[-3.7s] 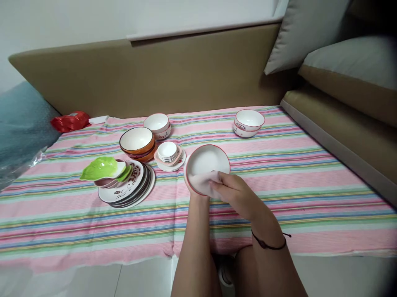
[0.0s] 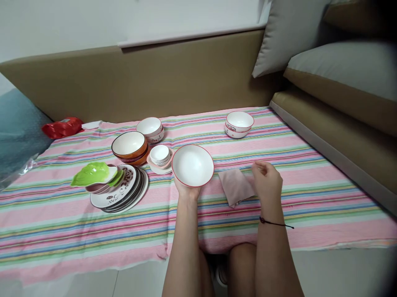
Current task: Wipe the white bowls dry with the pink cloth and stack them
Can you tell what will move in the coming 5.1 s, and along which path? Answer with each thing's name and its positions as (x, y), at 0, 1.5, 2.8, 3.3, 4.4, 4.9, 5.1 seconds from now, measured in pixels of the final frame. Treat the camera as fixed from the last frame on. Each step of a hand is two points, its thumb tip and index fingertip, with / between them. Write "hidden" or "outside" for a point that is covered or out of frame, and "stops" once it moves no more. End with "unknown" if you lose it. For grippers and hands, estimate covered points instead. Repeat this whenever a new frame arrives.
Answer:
white bowl with red rim: (193, 167) (216, 158) (235, 115) (234, 117) (238, 119) stops
left hand: (176, 161)/(185, 153) (190, 157)/(190, 152) (207, 177)/(207, 171) stops
right hand: (249, 167)/(250, 163) (207, 169)/(233, 136) (229, 118)/(244, 101) (228, 121)/(242, 103) (252, 113)/(249, 118) (263, 110)/(254, 110) (249, 133)/(244, 132)

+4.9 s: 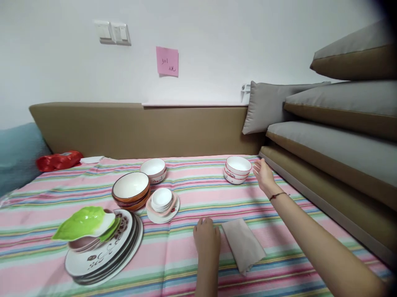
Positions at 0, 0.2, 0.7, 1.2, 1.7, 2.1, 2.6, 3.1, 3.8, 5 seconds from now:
white bowl with red blossoms: (153, 168) (153, 168) (153, 168) (153, 168) (152, 166) (153, 166) (155, 166) (168, 144) (228, 207) (217, 205)
left hand: (213, 228)/(213, 224) (213, 231)/(213, 224) (171, 231)/(170, 219) (167, 177)/(165, 173) (169, 172)/(164, 169) (168, 170)/(164, 171) (168, 169)/(163, 168) (174, 152)/(172, 153) (239, 206)/(234, 206) (193, 210)/(210, 200)
right hand: (262, 163)/(254, 162) (254, 183)/(249, 182) (209, 228)/(206, 222) (208, 222)/(206, 221) (214, 213)/(212, 214) (221, 212)/(216, 213) (220, 212)/(216, 214) (225, 211)/(219, 212) (242, 202)/(229, 195) (228, 208)/(231, 198)

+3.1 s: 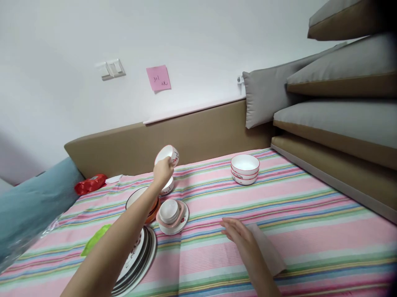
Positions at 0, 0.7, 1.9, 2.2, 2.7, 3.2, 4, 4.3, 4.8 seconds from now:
pink cloth: (267, 251) (267, 251) (267, 251) (267, 251) (267, 251) (267, 251) (260, 254) (261, 254) (256, 230)
white bowl with red blossoms: (167, 158) (226, 219) (217, 215) (212, 214) (211, 217) (199, 228) (208, 228) stops
left hand: (172, 165)/(171, 166) (229, 220)/(228, 218) (193, 223)/(212, 210) (193, 219)/(200, 207) (187, 222)/(202, 207) (183, 223)/(194, 211) (189, 220)/(198, 211) stops
right hand: (224, 222)/(221, 222) (242, 211)/(232, 202) (226, 219)/(234, 205) (222, 216)/(230, 205) (214, 227)/(230, 205) (235, 222)/(231, 218) (253, 246)/(256, 242) (247, 241)/(250, 243) (251, 221)/(251, 217)

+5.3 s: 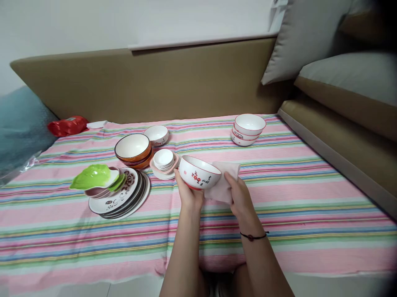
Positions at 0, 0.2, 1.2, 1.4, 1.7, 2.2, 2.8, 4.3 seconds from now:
pink cloth: (223, 182) (222, 184) (229, 181) (237, 179) (239, 179) (234, 178) (232, 179) (245, 168)
white bowl with red blossoms: (199, 173) (200, 172) (210, 170) (218, 168) (220, 171) (214, 167) (213, 168) (220, 174)
left hand: (176, 168)/(188, 158) (177, 168)/(188, 157) (187, 165)/(202, 157) (200, 165)/(205, 157) (210, 168)/(207, 158) (198, 163)/(195, 155) (194, 160)/(207, 155) (197, 166)/(222, 168)
right hand: (223, 171)/(221, 169) (223, 172)/(220, 168) (236, 167)/(232, 158) (243, 167)/(237, 158) (246, 169)/(236, 161) (244, 168)/(236, 161) (241, 168)/(231, 161) (242, 166)/(233, 165)

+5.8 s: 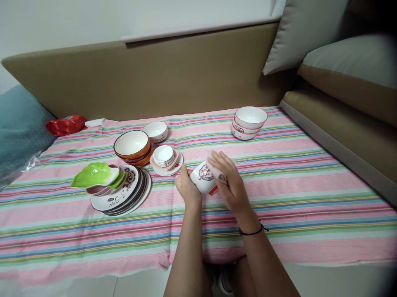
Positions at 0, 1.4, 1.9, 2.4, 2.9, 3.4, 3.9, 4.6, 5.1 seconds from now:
pink cloth: (218, 172) (212, 178) (213, 176) (216, 173) (226, 164) (235, 173) (228, 164) (221, 167) (226, 168)
white bowl with red blossoms: (205, 177) (205, 178) (205, 179) (212, 168) (213, 175) (213, 176) (210, 178) (203, 167) (206, 167)
left hand: (184, 164)/(190, 180) (188, 163)/(192, 181) (183, 163)/(198, 178) (191, 161)/(210, 165) (190, 161)/(204, 179) (177, 166)/(192, 180) (182, 163)/(191, 182) (191, 163)/(192, 167) (195, 162)/(194, 174)
right hand: (215, 176)/(209, 158) (209, 185)/(198, 168) (210, 178)/(202, 162) (215, 175)/(205, 161) (224, 165)/(217, 151) (236, 163)/(224, 161) (228, 164)/(218, 154) (218, 169)/(211, 154) (224, 166)/(222, 151)

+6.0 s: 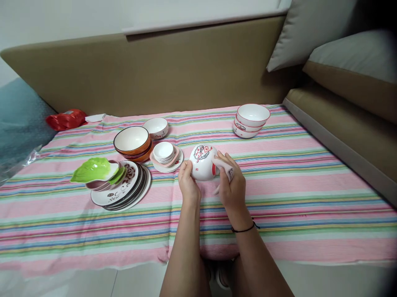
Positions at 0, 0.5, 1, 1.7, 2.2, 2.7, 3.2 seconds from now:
pink cloth: (225, 169) (224, 167) (223, 175) (218, 167) (228, 172) (223, 178) (220, 182)
left hand: (192, 159)/(192, 168) (194, 160)/(192, 171) (182, 159)/(186, 152) (195, 157)/(196, 166) (189, 158)/(193, 164) (183, 157)/(186, 153) (189, 156)/(191, 164)
right hand: (222, 170)/(215, 156) (221, 167)/(220, 150) (229, 164)/(218, 171) (214, 167)/(214, 151) (235, 161)/(224, 164) (231, 168)/(222, 169) (228, 171)/(217, 174)

